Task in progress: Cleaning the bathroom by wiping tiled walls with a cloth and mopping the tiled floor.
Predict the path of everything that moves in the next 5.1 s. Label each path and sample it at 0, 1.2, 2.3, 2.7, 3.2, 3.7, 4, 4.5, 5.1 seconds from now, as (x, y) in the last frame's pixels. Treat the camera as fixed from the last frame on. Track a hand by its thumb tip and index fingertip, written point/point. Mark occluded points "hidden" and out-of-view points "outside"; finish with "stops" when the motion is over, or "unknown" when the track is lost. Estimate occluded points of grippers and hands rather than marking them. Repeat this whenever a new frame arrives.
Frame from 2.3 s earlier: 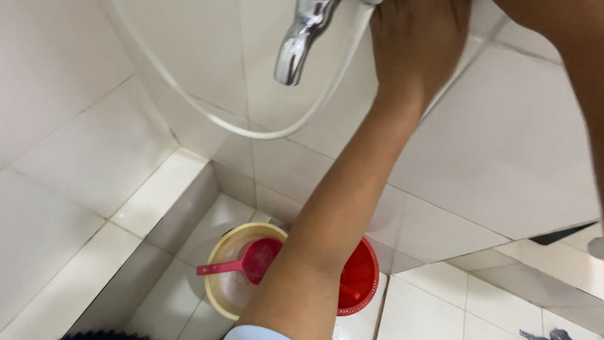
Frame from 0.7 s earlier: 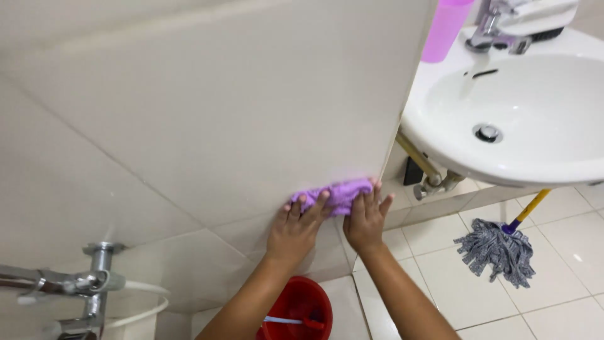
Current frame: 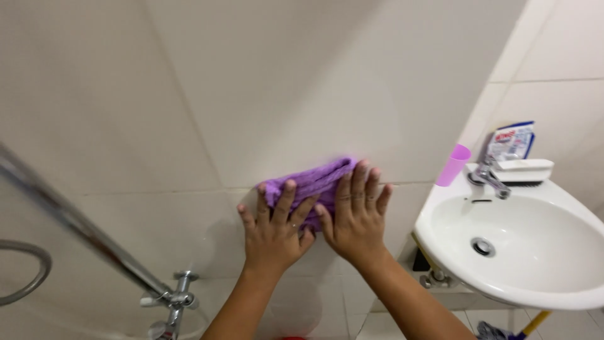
purple cloth: (310, 187) outside (380, 275) (450, 286) (446, 272) (452, 284) (446, 284) (444, 269) (439, 248)
mop with yellow handle and grey head: (524, 332) (524, 332) (524, 332) (524, 332) (524, 332) (524, 332) (524, 332) outside outside
left hand: (309, 220)/(312, 190) outside (413, 304)/(428, 287) (522, 283)/(518, 265) (492, 257)/(481, 250) (502, 240)/(488, 238) (510, 236)/(492, 230) (578, 250)/(549, 243) outside
right hand: (318, 205)/(347, 171) outside (449, 302)/(452, 282) (548, 280)/(556, 271) (528, 225)/(535, 219) (526, 192)/(529, 185) outside outside outside

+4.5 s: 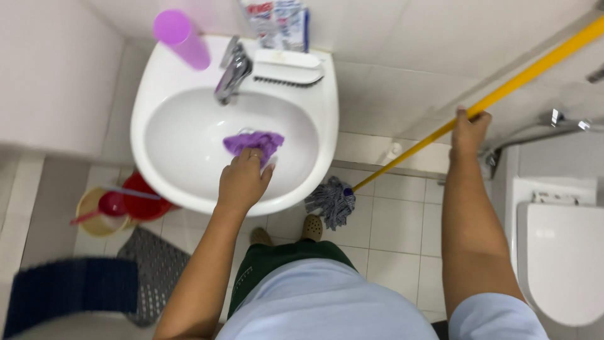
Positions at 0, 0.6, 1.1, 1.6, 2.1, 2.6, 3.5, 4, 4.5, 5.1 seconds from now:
purple cloth: (254, 144) (258, 124) (258, 124) hidden hidden hidden hidden hidden hidden hidden
mop with yellow handle and grey head: (444, 130) (415, 152) (422, 173) (444, 204) (446, 216) (362, 220) (445, 246) (427, 238) (323, 245) (390, 252)
left hand: (271, 168)/(258, 156) (248, 276)/(232, 263) (353, 303)/(341, 283) (498, 260)/(492, 238) (498, 262)/(495, 246) (382, 256)/(376, 240) (529, 304)/(529, 288) (480, 278)/(480, 265) (339, 282)/(330, 271) (447, 298)/(436, 281)
right hand: (459, 107)/(474, 108) (438, 152)/(440, 153) (436, 220)/(440, 221) (526, 273)/(514, 265) outside (453, 289)/(451, 274) outside (589, 311)/(586, 295) (399, 303)/(390, 288) (539, 330)/(521, 308)

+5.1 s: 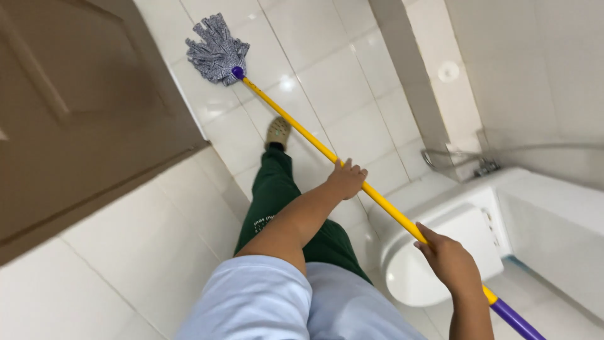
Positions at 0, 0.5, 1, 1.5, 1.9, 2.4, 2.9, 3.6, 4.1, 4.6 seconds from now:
mop with yellow handle and grey head: (330, 156) (365, 218) (286, 96) (308, 132) (376, 206) (401, 195) (353, 68) (354, 167) (353, 224) (344, 185)
left hand: (358, 186)/(364, 171) (383, 254)/(388, 248) (298, 132)/(301, 109) (323, 165)/(331, 149) (395, 273)/(406, 262) (410, 251)/(419, 248) (350, 116)/(362, 110) (340, 211)/(355, 208) (319, 258)/(324, 264) (302, 201)/(302, 211)
right hand: (416, 244)/(419, 225) (435, 324)/(440, 307) (344, 165)/(345, 150) (369, 210)/(373, 201) (428, 336)/(429, 331) (439, 310)/(442, 302) (373, 157)/(381, 149) (364, 269)/(370, 263) (307, 315)/(308, 315) (281, 243)/(280, 245)

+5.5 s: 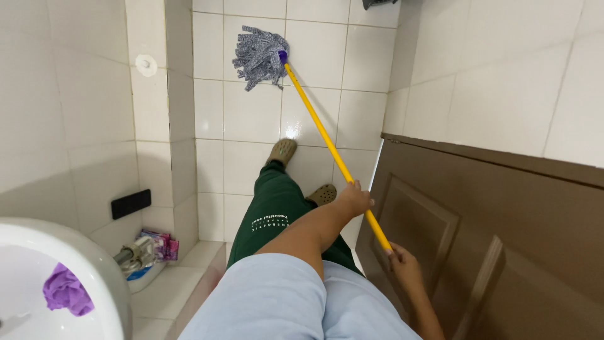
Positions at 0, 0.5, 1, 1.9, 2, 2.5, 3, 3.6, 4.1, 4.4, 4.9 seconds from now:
mop with yellow handle and grey head: (335, 154) (280, 89) (307, 136) (340, 128) (338, 100) (318, 66) (328, 211) (325, 180) (338, 138) (357, 208) (371, 166)
left hand: (363, 207)/(369, 203) (295, 132)/(304, 125) (322, 182)/(327, 175) (344, 170)/(348, 167) (341, 140)/(347, 134) (320, 117)/(330, 106) (330, 272)/(341, 268) (329, 215)/(338, 213) (335, 166)/(348, 164) (345, 244)/(358, 247) (356, 201)/(366, 200)
right hand: (387, 249)/(386, 244) (311, 167)/(316, 160) (333, 230)/(335, 221) (345, 252)/(350, 252) (342, 218)/(347, 219) (325, 180)/(335, 172) outside (351, 299)/(361, 285) (349, 248)/(361, 237) (336, 334)/(349, 322) (346, 272)/(358, 265)

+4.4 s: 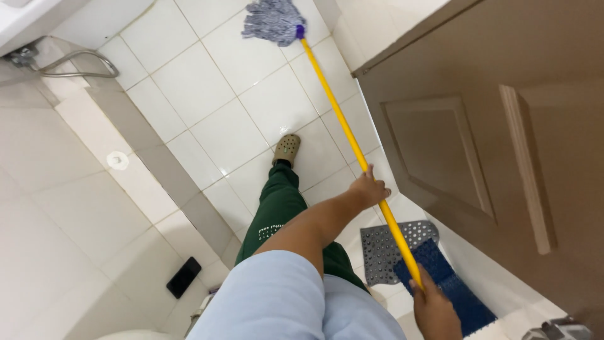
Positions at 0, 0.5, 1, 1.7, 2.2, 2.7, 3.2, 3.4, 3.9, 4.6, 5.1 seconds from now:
mop with yellow handle and grey head: (359, 156) (345, 110) (294, 61) (360, 162) (318, 57) (330, 93) (390, 259) (417, 330) outside outside (431, 237)
left hand: (371, 196)/(386, 190) (357, 151)/(366, 143) (319, 96)/(323, 91) (374, 207)/(382, 198) (330, 104)/(337, 97) (331, 145)/(343, 136) (395, 294)/(396, 286) outside outside outside (430, 283)/(448, 271)
right hand: (411, 283)/(418, 264) (384, 220)/(392, 207) (353, 156)/(360, 141) (409, 289)/(416, 274) (353, 163)/(361, 149) (374, 231)/(377, 201) outside outside outside outside (417, 218)/(428, 232)

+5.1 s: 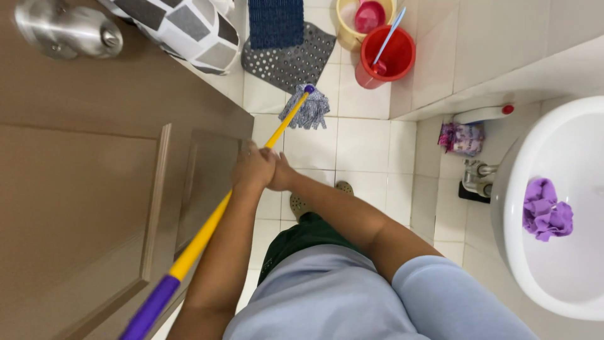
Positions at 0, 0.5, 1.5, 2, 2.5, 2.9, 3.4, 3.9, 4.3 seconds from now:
mop with yellow handle and grey head: (250, 170) (253, 191) (306, 47) (298, 92) (298, 54) (306, 28) (307, 27) (311, 30) (313, 31)
left hand: (273, 149)/(251, 139) (232, 209)/(237, 221) (323, 63)/(292, 42) (303, 59)/(291, 51) (301, 33)/(297, 29) (296, 12)/(303, 19) (303, 33)/(306, 41) (313, 30)/(322, 47) (316, 33)/(323, 48)
right hand: (252, 182)/(249, 156) (258, 177)/(255, 171) (298, 145)/(296, 137) (325, 33)/(329, 31) outside outside outside outside outside

